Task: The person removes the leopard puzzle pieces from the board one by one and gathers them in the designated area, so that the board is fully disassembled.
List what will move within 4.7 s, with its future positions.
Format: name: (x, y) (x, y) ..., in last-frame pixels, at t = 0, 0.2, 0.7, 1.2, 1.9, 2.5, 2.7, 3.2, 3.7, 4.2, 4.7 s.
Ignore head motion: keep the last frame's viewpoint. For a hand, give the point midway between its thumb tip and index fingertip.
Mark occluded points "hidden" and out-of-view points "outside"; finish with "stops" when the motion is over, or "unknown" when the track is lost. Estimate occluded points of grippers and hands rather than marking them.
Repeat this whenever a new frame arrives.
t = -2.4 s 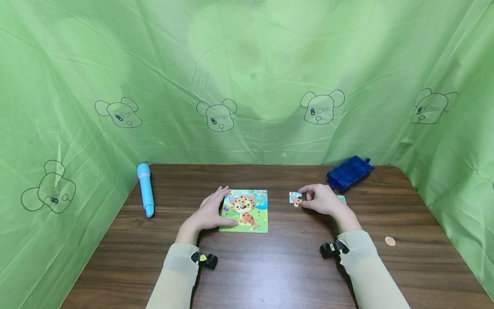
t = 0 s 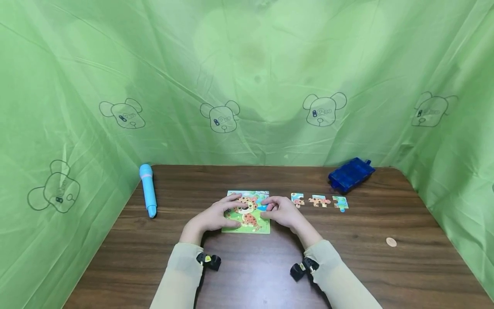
green and blue puzzle piece: (262, 211) (262, 211) (262, 211) (262, 210) (262, 210) (261, 208) (261, 208) (262, 207) (263, 206) (275, 203) (324, 205)
right hand: (260, 212) (260, 213) (260, 214) (260, 213) (260, 211) (261, 210) (262, 210) (264, 208) (265, 206) (279, 201) (330, 203)

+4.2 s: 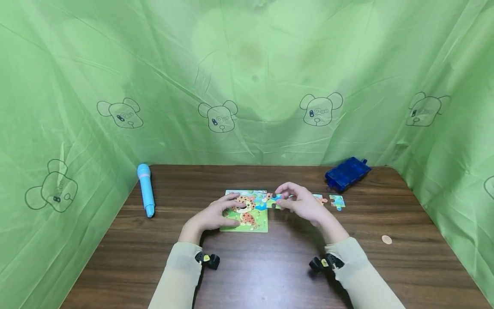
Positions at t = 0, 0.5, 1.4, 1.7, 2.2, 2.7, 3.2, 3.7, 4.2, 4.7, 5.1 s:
green and blue puzzle piece: (272, 202) (321, 204) (341, 218) stops
right hand: (277, 199) (326, 201) (347, 217) (347, 218) (346, 218) (347, 219) (346, 215) (333, 204) (288, 199) (255, 206) (250, 211)

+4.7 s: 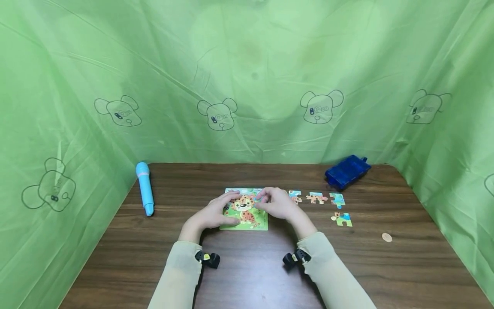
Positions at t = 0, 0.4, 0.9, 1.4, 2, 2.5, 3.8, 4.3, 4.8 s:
leopard face puzzle piece: (245, 208) (245, 208) (245, 208) (244, 208) (245, 207) (244, 206) (252, 201) (266, 197) (291, 199)
right hand: (255, 204) (250, 209) (249, 210) (247, 209) (248, 210) (248, 210) (257, 200) (268, 193) (293, 196)

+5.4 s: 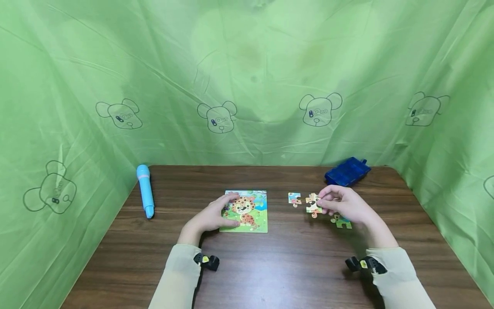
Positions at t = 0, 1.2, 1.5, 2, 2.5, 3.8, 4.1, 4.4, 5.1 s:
leopard face puzzle piece: (314, 205) (318, 213) (319, 214) (320, 216) (321, 217) stops
right hand: (319, 202) (322, 211) (323, 212) (324, 214) (325, 215) (322, 217) (322, 217) (323, 217) (305, 209)

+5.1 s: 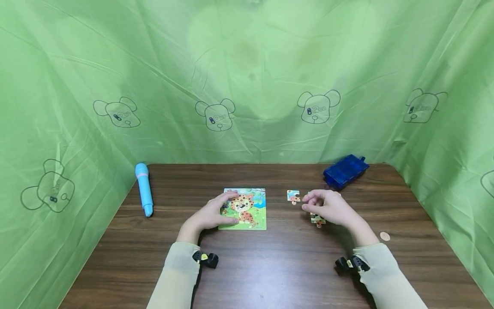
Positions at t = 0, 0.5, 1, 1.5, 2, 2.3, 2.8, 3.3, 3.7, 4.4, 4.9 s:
green and orange puzzle piece: (228, 209) (228, 209) (228, 209) (228, 209) (228, 208) (228, 208) (229, 207) (230, 205) (234, 205) (257, 202) (288, 206)
right hand: (304, 206) (278, 210) (246, 206) (235, 207) (234, 207) (233, 209) (235, 209) (236, 207) (238, 205) (260, 202) (290, 203)

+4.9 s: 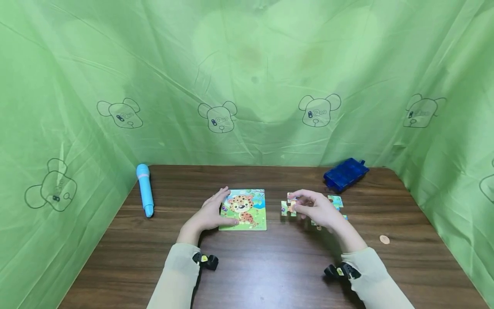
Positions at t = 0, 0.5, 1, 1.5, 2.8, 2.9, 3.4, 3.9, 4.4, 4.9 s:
green and orange puzzle piece: (289, 208) (298, 211) (298, 216) stops
right hand: (290, 205) (301, 210) (301, 214) (300, 214) (300, 215) (299, 214) (287, 210) (262, 217) (255, 218) (255, 220)

